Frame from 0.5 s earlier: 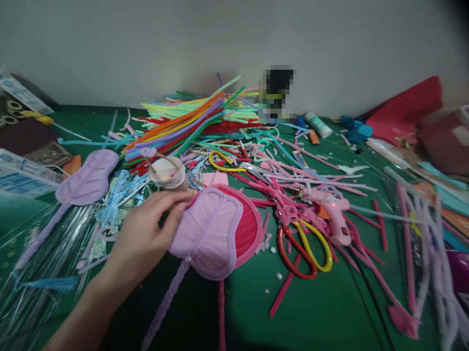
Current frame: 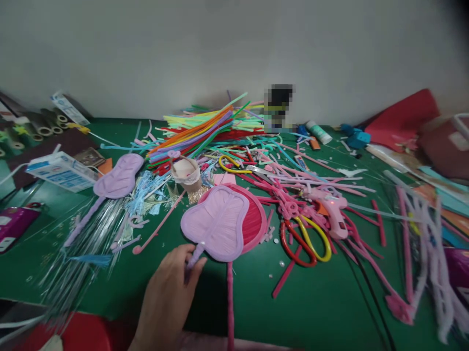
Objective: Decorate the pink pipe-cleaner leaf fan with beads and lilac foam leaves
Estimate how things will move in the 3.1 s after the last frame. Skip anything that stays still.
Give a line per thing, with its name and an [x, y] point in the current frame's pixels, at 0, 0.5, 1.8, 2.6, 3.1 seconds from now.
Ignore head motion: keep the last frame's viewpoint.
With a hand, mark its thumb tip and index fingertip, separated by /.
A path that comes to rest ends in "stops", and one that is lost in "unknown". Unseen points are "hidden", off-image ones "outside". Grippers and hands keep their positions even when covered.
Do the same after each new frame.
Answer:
lilac pipe-cleaner leaf fan: [214, 225] [209, 208] [233, 188] [215, 194] [213, 205]
left hand: [199, 256]/[196, 253] [204, 244]/[196, 240] [231, 208]/[233, 222] [218, 221]/[215, 235] [214, 229]/[213, 243]

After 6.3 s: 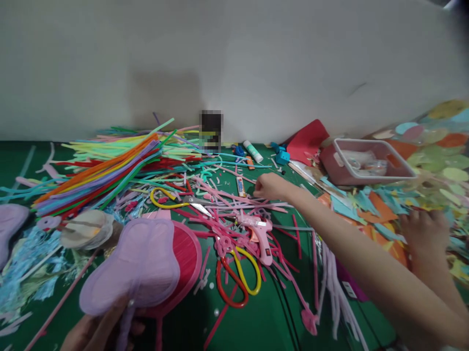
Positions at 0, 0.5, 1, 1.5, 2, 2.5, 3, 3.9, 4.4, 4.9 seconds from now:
lilac pipe-cleaner leaf fan: hidden hidden [150, 293] [156, 299] [151, 296] [136, 300] [124, 313] [127, 306] [114, 280] [126, 291]
right hand: [253, 193]/[259, 195] [253, 188]/[258, 192] [179, 241]/[177, 237] [183, 248]/[180, 236] [181, 248]/[190, 227] [168, 231]/[169, 235] [152, 239]/[157, 243] [154, 234]/[160, 237] [163, 247]/[157, 233] [216, 252]/[218, 240]

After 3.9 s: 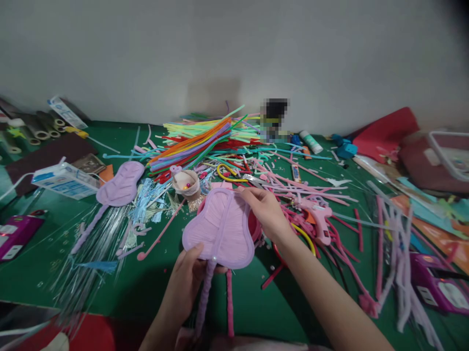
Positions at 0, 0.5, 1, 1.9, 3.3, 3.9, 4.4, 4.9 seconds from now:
lilac pipe-cleaner leaf fan: [220, 230] [219, 207] [212, 225] [223, 226] [222, 219] [222, 222] [222, 222] [218, 218]
pink hot glue gun: [319, 215] [319, 215] [319, 215] [353, 205] [290, 184] [291, 180] [290, 180] [264, 187]
left hand: [204, 242]/[207, 250] [206, 220]/[206, 219] [202, 234]/[202, 236] [221, 205]/[220, 206] [222, 190]/[223, 193] [252, 197]/[250, 200] [228, 189]/[230, 192] [216, 200]/[219, 201]
right hand: [238, 187]/[234, 194] [251, 193]/[244, 185] [292, 208]/[288, 202] [346, 212]/[363, 213] [280, 197]/[300, 201] [277, 194]/[299, 201] [279, 194]/[301, 201] [262, 199]/[271, 202]

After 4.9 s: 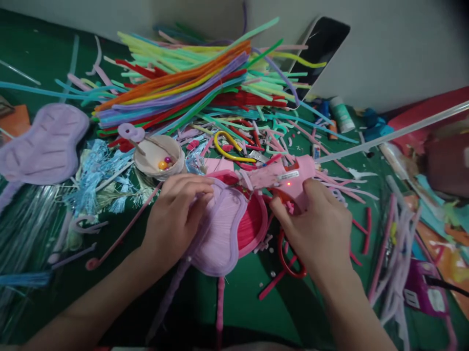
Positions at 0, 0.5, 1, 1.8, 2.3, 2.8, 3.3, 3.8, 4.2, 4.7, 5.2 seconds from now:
pink hot glue gun: [286, 178] [281, 178] [279, 178] [290, 176] [280, 179] [280, 179] [279, 179] [280, 179] [316, 168] [338, 173] [326, 178]
left hand: [211, 194]/[215, 195] [205, 192]/[210, 192] [205, 193]/[210, 192] [208, 196]/[211, 195] [207, 196]/[209, 193] [206, 195]/[208, 192] [205, 195]/[208, 193] [205, 196]/[208, 193] [207, 194]/[210, 192] [221, 185]/[226, 182] [222, 185]/[230, 171]
right hand: [278, 194]/[294, 204] [279, 194]/[293, 204] [277, 194]/[293, 206] [279, 196]/[304, 209] [275, 197]/[293, 209] [276, 197]/[298, 210] [275, 197]/[298, 209] [277, 197]/[295, 210] [286, 187]/[320, 211] [314, 183]/[341, 205] [307, 189]/[330, 207]

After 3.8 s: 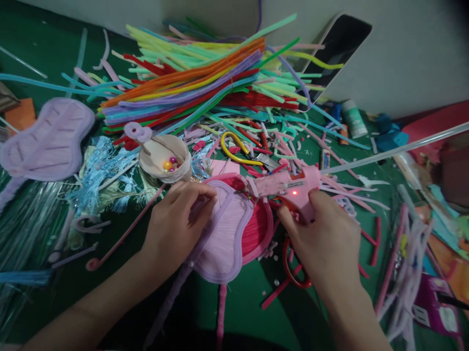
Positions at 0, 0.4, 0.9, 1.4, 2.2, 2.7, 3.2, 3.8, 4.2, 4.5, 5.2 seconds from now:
pink hot glue gun: [290, 185] [330, 177] [347, 181] [335, 186] [343, 181] [336, 192] stops
left hand: [211, 199]/[214, 197] [212, 197]/[216, 195] [227, 189]/[233, 186] [229, 189]/[238, 175] [215, 194]/[225, 190] [218, 215]/[225, 206] stops
right hand: [285, 204]/[305, 219] [297, 194]/[333, 222] [325, 191]/[354, 215] [316, 196]/[341, 216] [327, 189]/[346, 206] [243, 209]/[237, 198] [239, 205]/[234, 194] [236, 189]/[235, 192] stops

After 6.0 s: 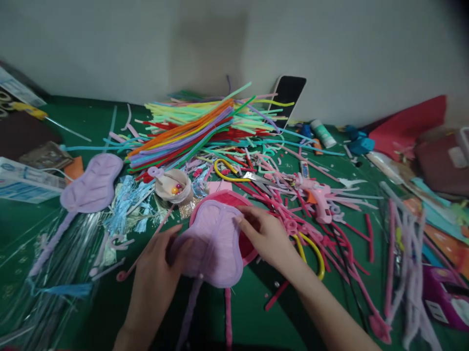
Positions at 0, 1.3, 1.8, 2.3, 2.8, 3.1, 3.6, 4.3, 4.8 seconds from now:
lilac pipe-cleaner leaf fan: [211, 245] [230, 224] [232, 199] [237, 202] [233, 203] [237, 200] [262, 177] [230, 179] [258, 189]
left hand: [189, 244]/[180, 229] [209, 220]/[207, 208] [205, 199]/[204, 188] [206, 211]/[206, 194] [207, 217]/[205, 200] [212, 219]/[209, 200] [164, 235]/[190, 207] [229, 222]/[225, 203] [231, 225]/[240, 213]

